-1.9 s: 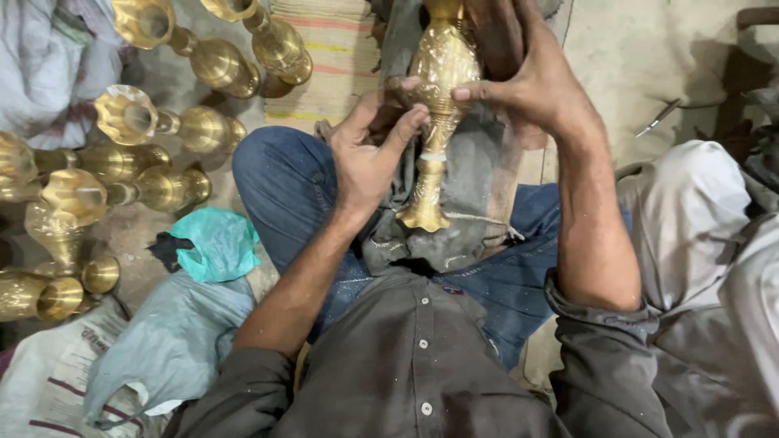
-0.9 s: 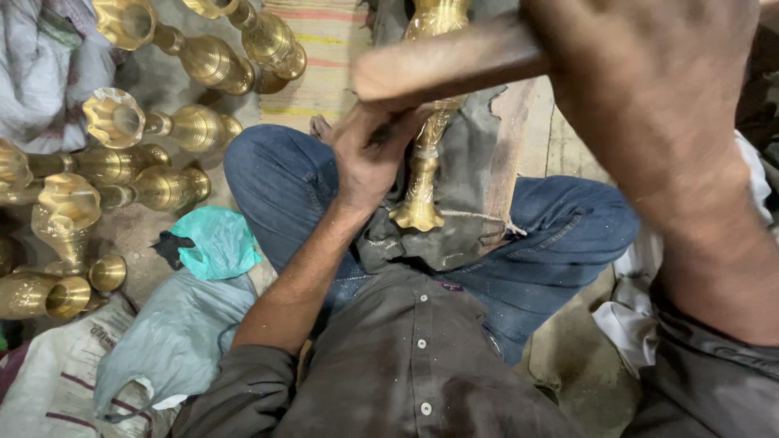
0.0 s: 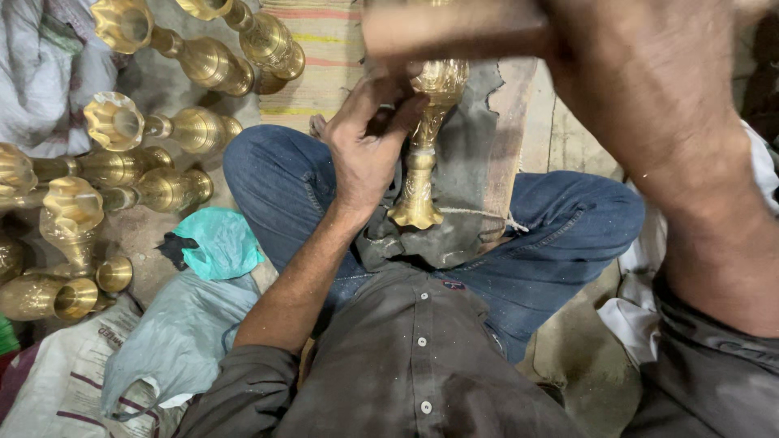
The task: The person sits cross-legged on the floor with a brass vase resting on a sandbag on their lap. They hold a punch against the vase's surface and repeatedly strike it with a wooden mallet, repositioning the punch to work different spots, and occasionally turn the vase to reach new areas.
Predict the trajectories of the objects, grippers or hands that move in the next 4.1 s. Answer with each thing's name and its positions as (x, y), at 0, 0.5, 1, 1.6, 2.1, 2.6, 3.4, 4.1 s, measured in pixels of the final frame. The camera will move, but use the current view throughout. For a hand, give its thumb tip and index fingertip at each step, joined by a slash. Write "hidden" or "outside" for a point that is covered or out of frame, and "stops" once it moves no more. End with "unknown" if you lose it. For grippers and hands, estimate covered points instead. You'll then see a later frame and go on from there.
wooden mallet stick: (542, 27) (539, 27) (534, 42) (542, 40) (530, 61) (529, 62) (529, 68) (537, 85)
metal punch: (399, 83) (400, 90) (403, 100) (406, 111) hidden hidden hidden hidden
left hand: (419, 103)/(403, 89) (421, 111)/(409, 87) (418, 114)/(405, 87) (427, 128)/(413, 105) (423, 124)/(418, 103) (426, 117)/(413, 99) (426, 126)/(412, 111) (424, 138)/(419, 125)
right hand: (564, 49)/(575, 23) (562, 54)/(581, 35) (559, 48)/(575, 28) (553, 73)/(570, 34) (561, 74)/(567, 46) (573, 69)/(570, 52) (560, 78)/(554, 39) (551, 93)/(560, 73)

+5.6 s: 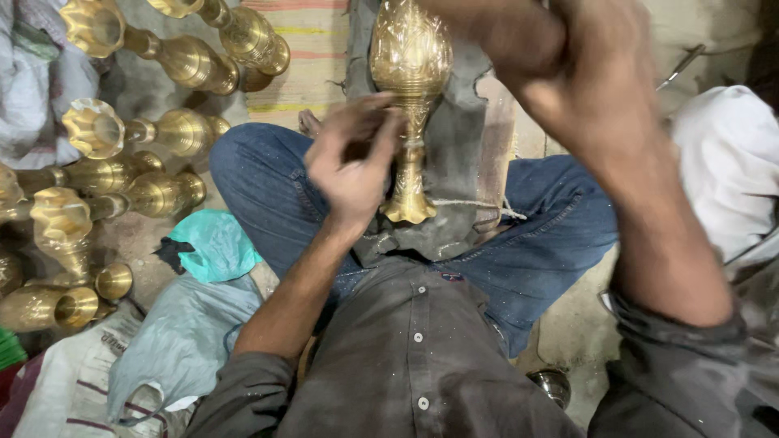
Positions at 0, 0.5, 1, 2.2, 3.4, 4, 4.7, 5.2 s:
wooden mallet stick: (533, 39) (521, 20) (510, 1) (625, 63) (596, 73) (566, 86) (600, 78) (566, 85)
metal punch: (371, 124) (401, 164) (428, 71) (453, 67) (448, 72) (435, 78) (444, 71) (441, 77)
left hand: (397, 116)/(380, 109) (430, 162)/(419, 140) (444, 91)/(445, 41) (446, 102)/(449, 53) stops

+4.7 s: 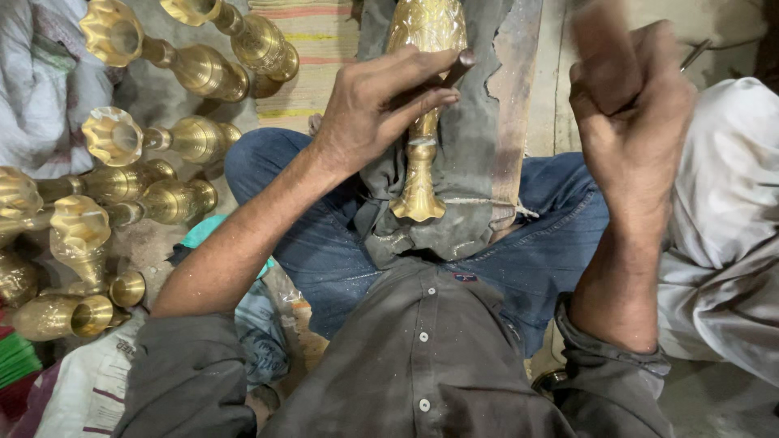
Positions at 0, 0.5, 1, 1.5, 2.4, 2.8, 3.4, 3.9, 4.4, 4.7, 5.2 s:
wooden mallet stick: (612, 73) (578, 81) (583, 74) (601, 74) (580, 80) (570, 93) (616, 65) (560, 89) (558, 77) (554, 49) (552, 32)
metal punch: (456, 71) (453, 76) (459, 75) (459, 77) (454, 88) (439, 99) (451, 92) (432, 105) (429, 86) stops
left hand: (451, 106)/(459, 57) (454, 103)/(459, 57) (454, 106)/(459, 63) (447, 111)/(455, 64) (444, 117)/(453, 79) (437, 120)/(448, 78) (438, 120)/(445, 80) (429, 119)/(437, 87) (436, 114)/(423, 72) (431, 111)/(419, 73) (426, 110)/(418, 77)
right hand: (590, 93)/(620, 58) (578, 84)/(595, 78) (578, 92)/(603, 65) (588, 97)/(606, 80) (579, 95)/(603, 60) (590, 105)/(602, 81) (565, 86)/(596, 51) (588, 105)/(590, 90) (562, 100)/(573, 74) (560, 69)/(567, 35) (563, 44)/(578, 11)

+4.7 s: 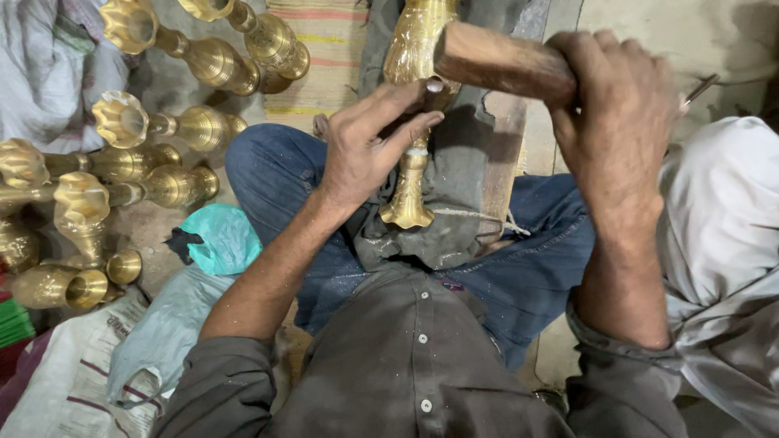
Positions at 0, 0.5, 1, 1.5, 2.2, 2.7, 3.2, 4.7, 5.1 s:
wooden mallet stick: (554, 73) (552, 57) (561, 59) (555, 64) (547, 60) (550, 48) (548, 44) (539, 64) (533, 68)
metal punch: (430, 94) (427, 94) (425, 93) (421, 99) (423, 95) (420, 93) (418, 90) (409, 109) (410, 108)
left hand: (431, 122)/(422, 85) (425, 121)/(420, 89) (425, 122)/(422, 86) (422, 120)/(416, 91) (422, 121)/(417, 93) (421, 122)/(416, 90) (424, 121)/(416, 96) stops
right hand: (559, 93)/(566, 62) (562, 70)/(578, 40) (585, 83)/(587, 52) (575, 83)/(578, 56) (560, 84)/(563, 47) (566, 83)/(572, 40) (562, 78)/(567, 48) (569, 79)/(561, 57) (547, 82)/(554, 42)

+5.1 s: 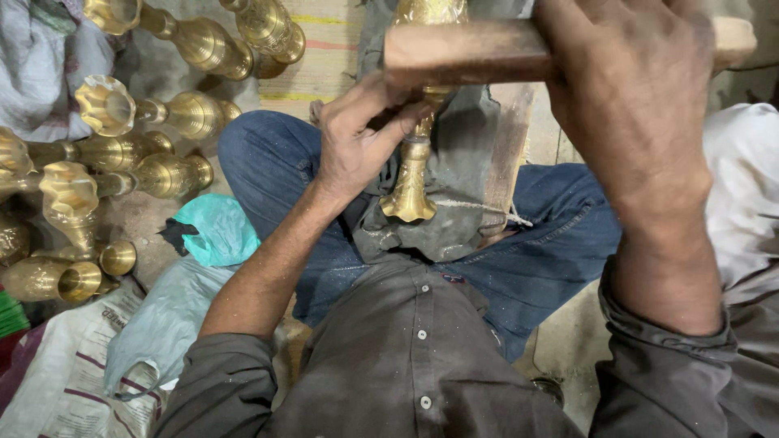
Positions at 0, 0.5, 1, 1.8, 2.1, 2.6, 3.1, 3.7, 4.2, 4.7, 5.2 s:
engraved brass vase: (428, 97) (428, 97) (428, 97) (428, 97) (422, 83) (452, 86) stops
wooden mallet stick: (542, 51) (546, 45) (540, 31) (519, 35) outside outside outside (567, 88) (596, 94) (594, 100) (617, 91)
metal punch: (410, 94) (411, 93) (412, 83) (415, 94) (433, 167) (432, 147) (449, 86) (475, 78) (475, 85) (473, 91) (478, 87)
left hand: (419, 112)/(415, 84) (419, 111)/(409, 93) (423, 112)/(417, 86) (423, 116)/(415, 88) (454, 177)/(450, 148) (449, 156)/(447, 128) (454, 118)/(458, 76) (467, 115)/(473, 75) (463, 120)/(476, 72) (462, 122)/(470, 77) (462, 124)/(474, 80)
right hand: (556, 66)/(566, 22) (575, 61)/(571, 37) (570, 63)/(569, 33) (528, 37)/(531, 7) (413, 8)/outside outside outside (564, 116)/(582, 70) (581, 110)/(608, 92) (586, 110)/(619, 90) (587, 111)/(618, 81)

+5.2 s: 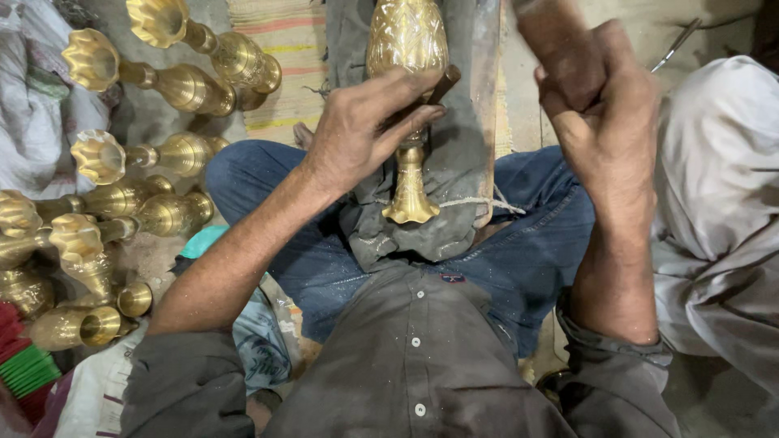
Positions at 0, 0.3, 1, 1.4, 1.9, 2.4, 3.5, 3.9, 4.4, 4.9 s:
wooden mallet stick: (575, 67) (550, 84) (555, 81) (560, 67) (559, 81) (561, 66) (565, 68) (563, 75) (571, 53) (557, 44)
left hand: (433, 123)/(437, 79) (434, 124)/(434, 83) (433, 120)/(435, 81) (433, 122)/(433, 79) (431, 122)/(431, 83) (430, 120)/(429, 76) (424, 118)/(426, 79) (425, 120)/(426, 79) (425, 117)/(423, 74) (424, 115)/(421, 73)
right hand: (550, 90)/(573, 57) (555, 96)/(563, 71) (568, 95)/(583, 69) (570, 92)/(591, 69) (573, 98)/(585, 73) (571, 89)/(586, 66) (561, 83)/(585, 67) (579, 86)/(597, 73) (594, 91)/(599, 73) (570, 81)/(584, 51)

